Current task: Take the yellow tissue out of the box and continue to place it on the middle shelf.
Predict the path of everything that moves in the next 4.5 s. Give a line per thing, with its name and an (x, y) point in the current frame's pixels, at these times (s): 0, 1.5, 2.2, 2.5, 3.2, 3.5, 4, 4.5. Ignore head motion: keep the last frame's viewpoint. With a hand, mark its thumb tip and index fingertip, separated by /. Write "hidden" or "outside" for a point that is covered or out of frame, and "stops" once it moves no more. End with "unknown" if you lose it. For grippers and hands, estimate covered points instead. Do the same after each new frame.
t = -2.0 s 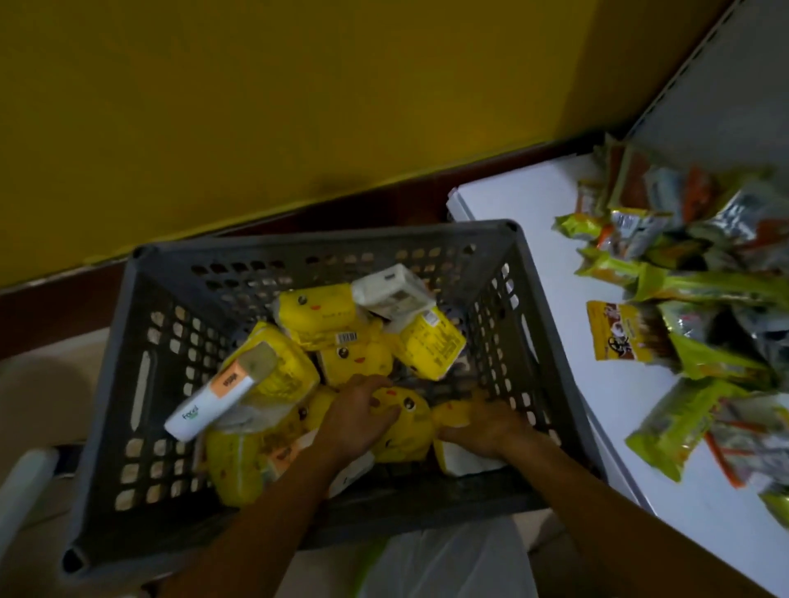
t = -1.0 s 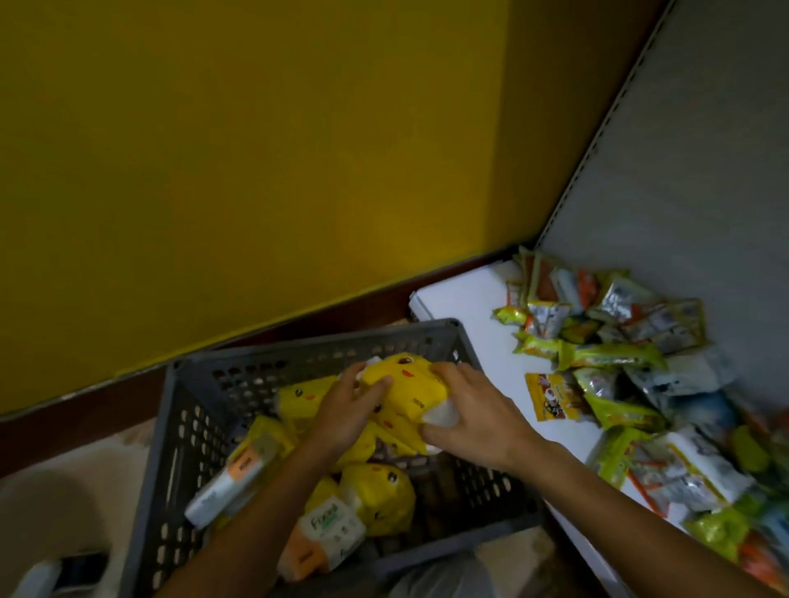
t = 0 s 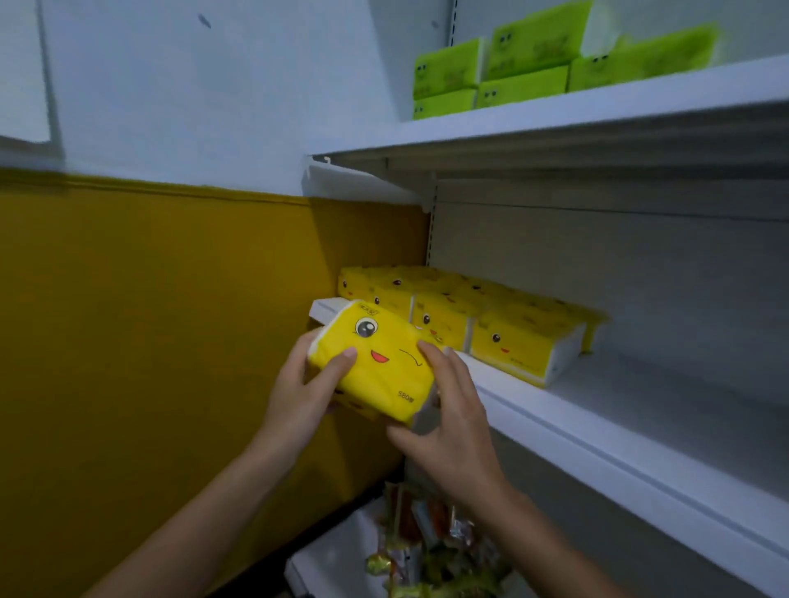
yellow tissue pack with cartoon face: (372, 360) (448, 273) (422, 257) hidden hidden hidden hidden (435, 255)
yellow tissue pack with cartoon face: outside outside outside outside outside outside outside (187, 430)
left hand: (351, 346)/(346, 326) (375, 298)/(370, 281) (326, 312)/(321, 297) (193, 480)/(182, 452) outside outside outside (204, 423)/(164, 404)
right hand: (380, 428)/(417, 337) (417, 265)/(452, 241) (374, 248)/(384, 226) (242, 427)/(250, 396) outside outside outside (171, 423)/(240, 382)

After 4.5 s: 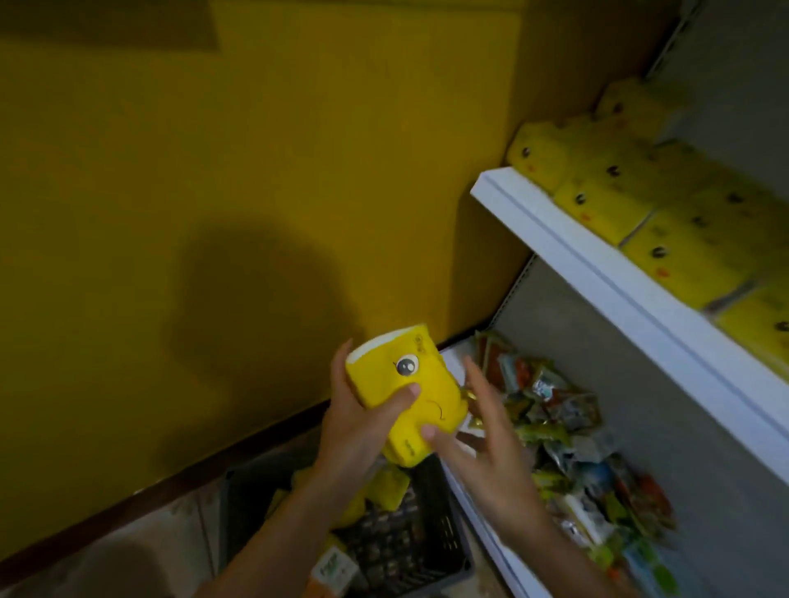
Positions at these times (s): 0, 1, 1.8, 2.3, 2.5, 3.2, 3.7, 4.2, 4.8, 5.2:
yellow tissue pack with cartoon face: (407, 393) (637, 133) (614, 108) hidden hidden hidden hidden (621, 112) stops
yellow tissue pack with cartoon face: (321, 478) (321, 478) (321, 478) (321, 478) (321, 478) (324, 484) (347, 461) (436, 358) (642, 165) (591, 113)
left hand: (416, 380)/(359, 335) (567, 235)/(554, 197) (568, 226)/(568, 196) (381, 363)/(373, 332) (326, 480)/(320, 446) (305, 543)/(291, 525) (313, 475)/(305, 459) (422, 360)/(397, 322) (575, 190)/(559, 167) (536, 210)/(519, 200)
right hand: (419, 421)/(458, 348) (634, 162)/(681, 104) (606, 124)/(659, 76) (416, 310)/(419, 271) (347, 478)/(352, 453) (336, 493)/(327, 465) (359, 480)/(360, 452) (450, 419)/(462, 337) (635, 216)/(683, 163) (591, 141)/(634, 111)

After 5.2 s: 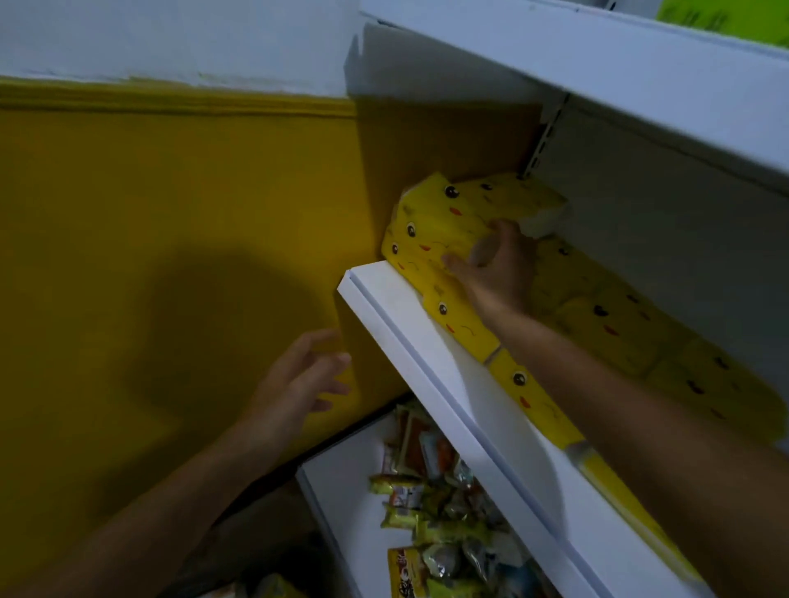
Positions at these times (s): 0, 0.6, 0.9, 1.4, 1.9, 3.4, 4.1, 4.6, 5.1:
yellow tissue pack with cartoon face: outside outside outside outside outside (399, 415) (579, 255) (582, 248) hidden
left hand: (347, 356)/(349, 327) (310, 367)/(315, 348) (194, 509)/(198, 496) outside outside (385, 476)/(354, 346) (459, 322)/(444, 303) (414, 347)/(418, 323) (189, 532)/(188, 500)
right hand: (444, 251)/(489, 221) (426, 216)/(477, 180) (248, 383)/(275, 347) outside outside (407, 491)/(453, 419) (581, 275)/(610, 269) (577, 263)/(644, 234) (263, 470)/(274, 424)

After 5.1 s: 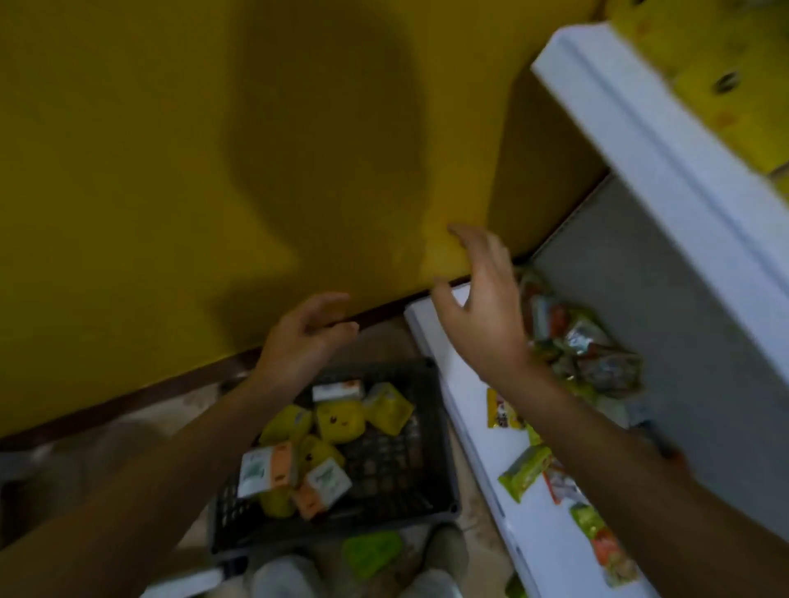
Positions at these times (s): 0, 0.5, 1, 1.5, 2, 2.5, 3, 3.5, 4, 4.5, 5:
yellow tissue pack with cartoon face: (339, 418) (339, 418) (331, 420) (321, 438) (376, 398) outside outside outside hidden hidden hidden
left hand: (360, 319)/(357, 292) (284, 425)/(280, 405) (297, 440)/(292, 423) (322, 438)/(289, 401) (376, 460)/(352, 364) (703, 294)/(645, 64) (743, 230)/(733, 159) (683, 193)/(667, 143) (393, 299)/(374, 263) (342, 408)/(333, 384) (345, 430)/(338, 410)
right hand: (438, 272)/(447, 228) (343, 435)/(352, 429) (323, 424)/(345, 424) (337, 441)/(355, 408) (380, 446)/(407, 351) outside outside outside (444, 222)/(468, 174) (370, 385)/(382, 355) (370, 432)/(394, 390)

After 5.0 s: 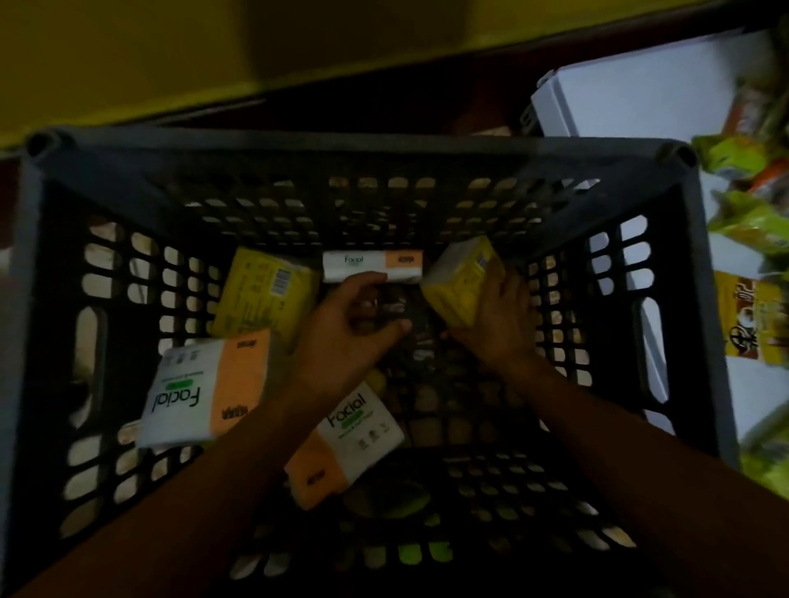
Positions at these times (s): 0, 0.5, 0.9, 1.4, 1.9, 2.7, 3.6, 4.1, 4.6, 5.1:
yellow tissue pack with cartoon face: (462, 282) outside hidden hidden hidden hidden hidden hidden hidden hidden
white and orange Facial tissue pack: (206, 390) (206, 390) (206, 390) (206, 390) (206, 390) (206, 390) (162, 397) (191, 357) hidden hidden

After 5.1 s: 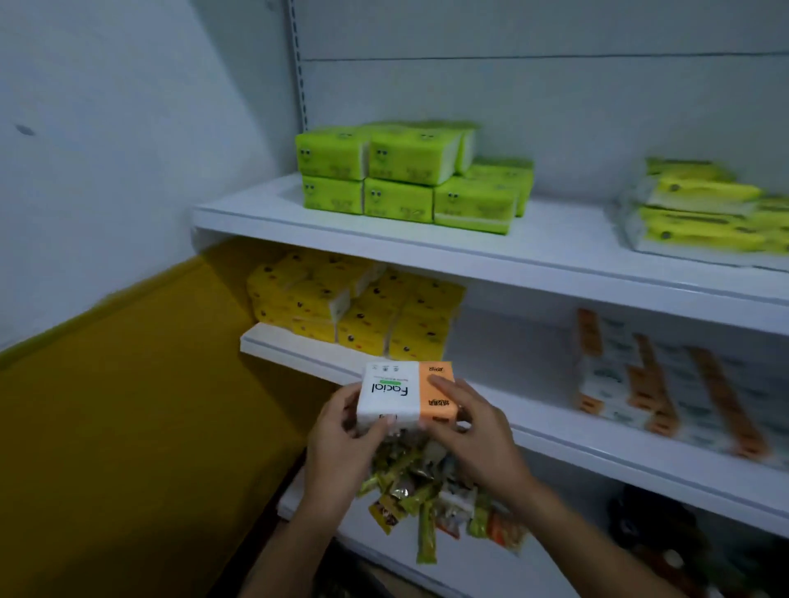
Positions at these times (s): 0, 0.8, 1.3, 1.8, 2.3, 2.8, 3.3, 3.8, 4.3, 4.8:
white and orange Facial tissue pack: (408, 393) (695, 383) (685, 344) (685, 346) (702, 345) hidden hidden hidden hidden hidden
left hand: (389, 421)/(374, 386) (639, 398)/(618, 369) (611, 375)/(590, 355) (604, 373)/(582, 356) (507, 411)/(488, 389) (309, 551)/(291, 531) outside outside outside outside
right hand: (420, 423)/(426, 375) (698, 408)/(710, 378) (689, 354)/(698, 334) (688, 362)/(700, 337) (567, 354)/(574, 318) (357, 519)/(354, 477) outside outside outside outside

